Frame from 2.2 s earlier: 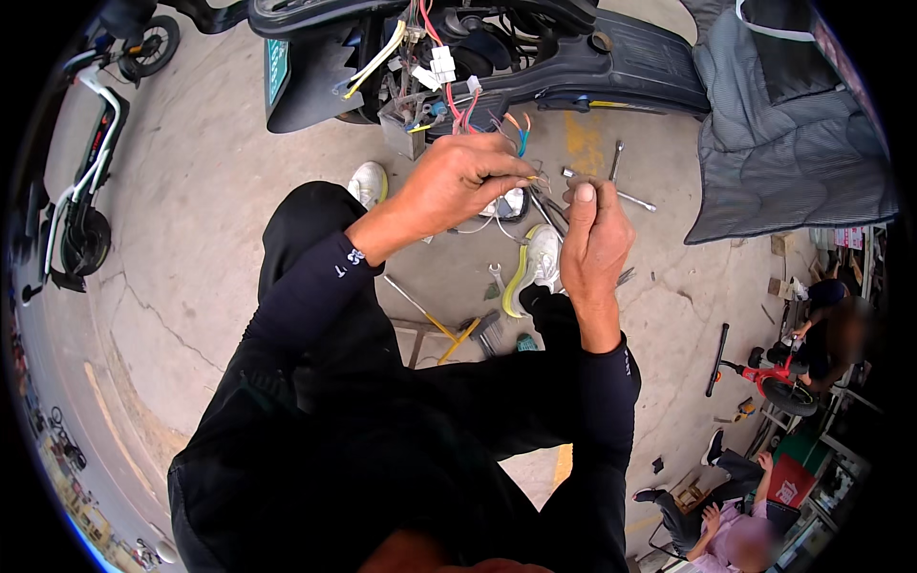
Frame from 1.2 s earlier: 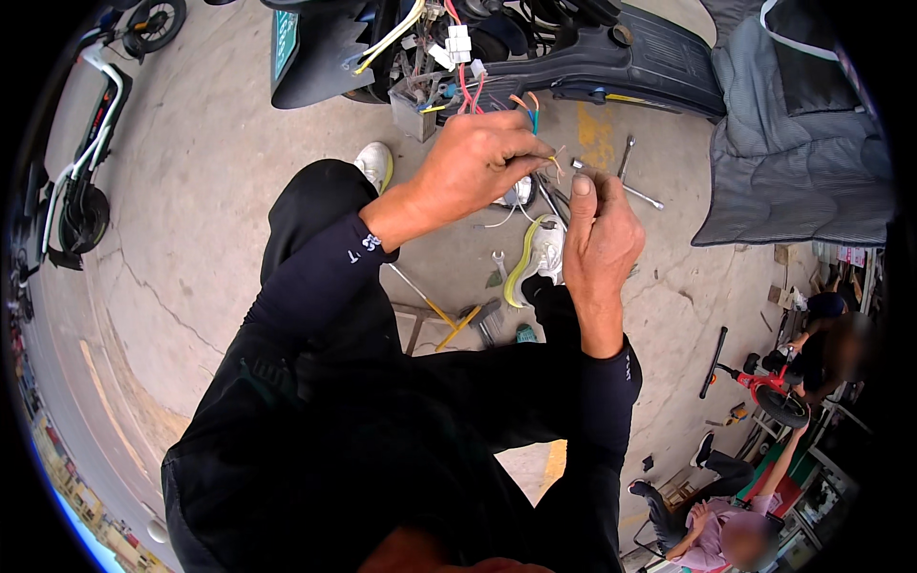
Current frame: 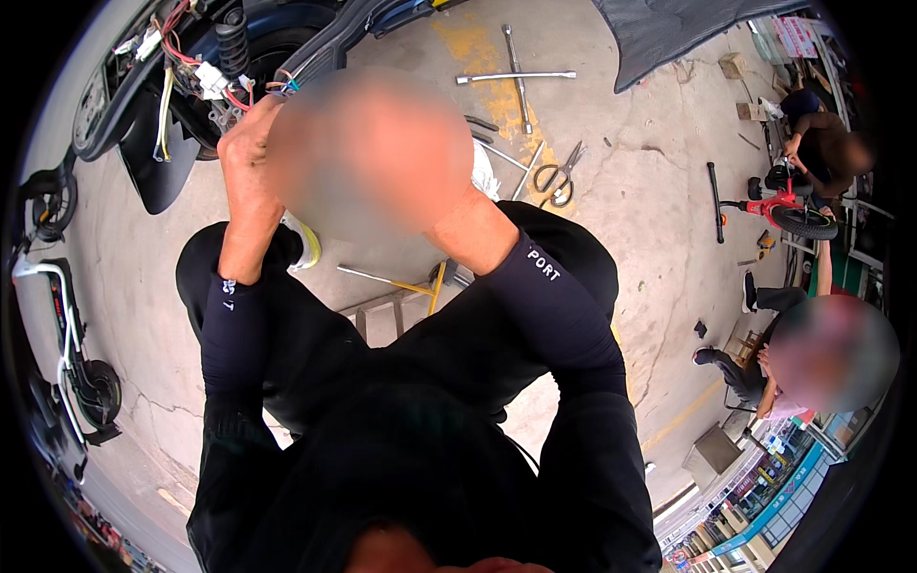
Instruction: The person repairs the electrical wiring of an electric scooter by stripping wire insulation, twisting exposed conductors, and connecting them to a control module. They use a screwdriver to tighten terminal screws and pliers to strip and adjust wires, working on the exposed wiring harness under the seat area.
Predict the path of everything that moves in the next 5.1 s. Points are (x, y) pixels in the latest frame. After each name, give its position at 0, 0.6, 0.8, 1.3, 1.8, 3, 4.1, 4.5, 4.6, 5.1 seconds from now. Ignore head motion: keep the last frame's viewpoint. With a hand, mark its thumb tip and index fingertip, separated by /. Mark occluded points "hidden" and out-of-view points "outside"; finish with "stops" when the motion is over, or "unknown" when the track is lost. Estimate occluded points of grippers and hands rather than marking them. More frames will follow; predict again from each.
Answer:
yellow wire with stripped end: hidden hidden hidden hidden hidden (278, 145) (308, 124) (307, 125) (306, 124) (271, 135)
long L-shaped hex key: hidden hidden hidden hidden hidden hidden hidden (450, 212) (438, 216) (323, 172)
hex key set in dark holder: (453, 272) (453, 272) (453, 272) (453, 272) (453, 272) (427, 267) (429, 239) (432, 227) (410, 229) (410, 229)
left hand: (307, 117)/(312, 105) (305, 113)/(305, 99) (318, 109)/(319, 96) (308, 116)/(313, 105) (289, 131)/(293, 115) (277, 164)/(276, 142) (302, 141)/(313, 125) (301, 139)/(314, 120) (303, 139)/(315, 121) (257, 152)/(286, 132)
right hand: (343, 126)/(362, 126) (406, 44)/(404, 94) (469, 76)/(478, 90) (459, 136)/(469, 131) (450, 243)/(456, 244) (429, 270)/(438, 273) (443, 244)/(448, 250) (454, 217)/(456, 219) (455, 214)/(455, 216) (364, 266)/(359, 252)

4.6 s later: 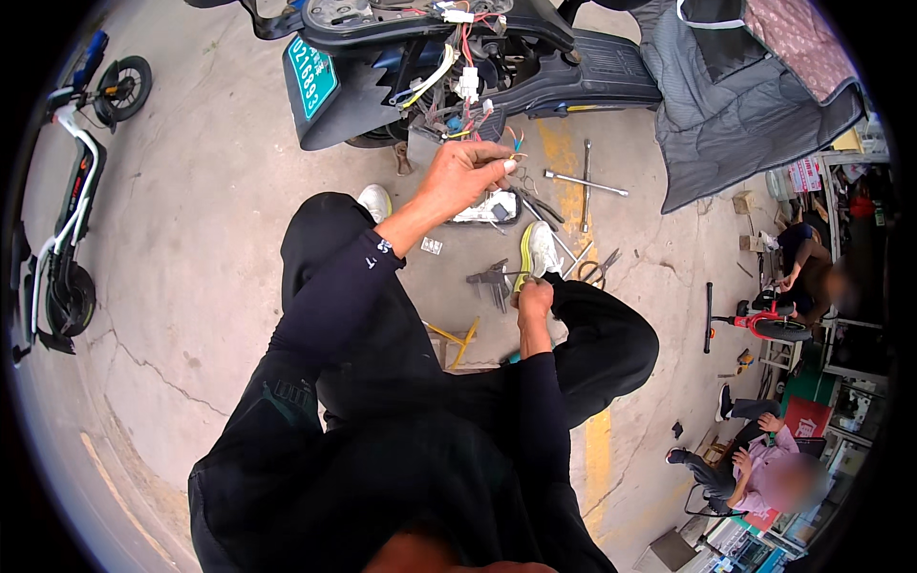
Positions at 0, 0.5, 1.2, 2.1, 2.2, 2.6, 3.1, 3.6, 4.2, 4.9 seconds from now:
long L-shaped hex key: (513, 274) (581, 191) (521, 188) (522, 194) (520, 194) (512, 192) (511, 192) (497, 186) (506, 194) (521, 173)
left hand: (513, 165)/(516, 158) (508, 154)/(514, 154) (511, 155)/(524, 163) (522, 166)/(529, 177) (521, 166)/(527, 176) (515, 162)/(523, 175) (511, 158)/(515, 174) (506, 155)/(508, 174) (514, 168)/(512, 184) (515, 181)/(521, 166)
right hand: (530, 275)/(526, 278) (587, 251)/(584, 243) (530, 243)/(527, 234) (534, 253)/(526, 237) (533, 252)/(525, 236) (546, 190)/(549, 170) (523, 174)/(528, 165) (510, 179)/(512, 158) (537, 178)/(530, 163) (533, 173)/(534, 181)

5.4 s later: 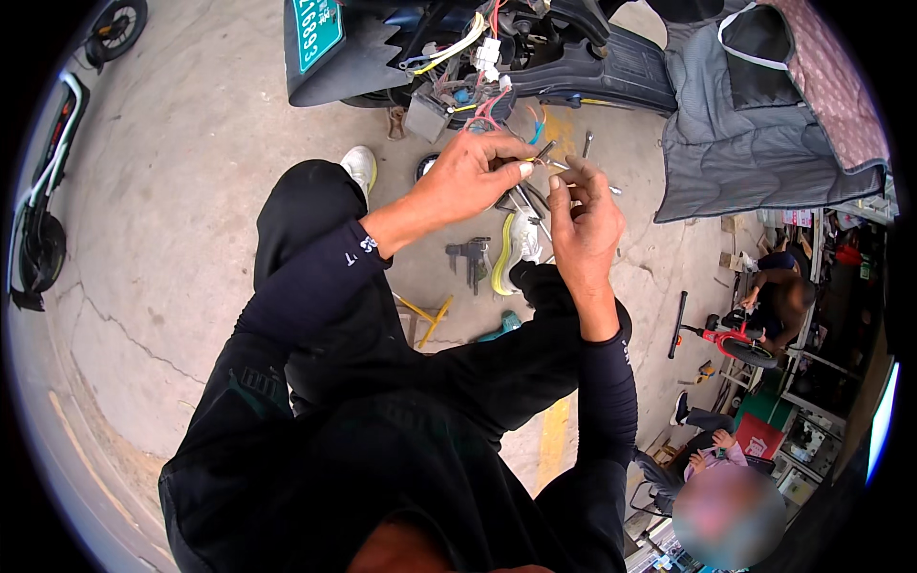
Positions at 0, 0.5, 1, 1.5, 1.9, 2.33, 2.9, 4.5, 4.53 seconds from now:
yellow wire with stripped end: (532, 160) (535, 163) (528, 162) (526, 159) (525, 156) (527, 159) (538, 152) (556, 146) (561, 143)
long L-shaped hex key: (530, 166) (539, 164) (532, 162) (530, 162) (523, 167) (526, 171) (528, 177) (550, 168) (554, 165)
left hand: (526, 169)/(534, 159) (527, 176)/(537, 162) (529, 168)/(537, 155) (525, 167)/(532, 158) (523, 165)/(530, 159) (527, 167)/(536, 158) (538, 159)/(543, 154) (560, 152)/(560, 146) (564, 149)/(564, 143)
right hand: (553, 178)/(563, 165) (542, 173)/(552, 171) (541, 168)/(540, 167) (553, 178)/(554, 159) (551, 179)/(551, 157) (540, 166)/(553, 169) (562, 154)/(555, 146) (569, 148)/(557, 141) (571, 150)/(558, 141)

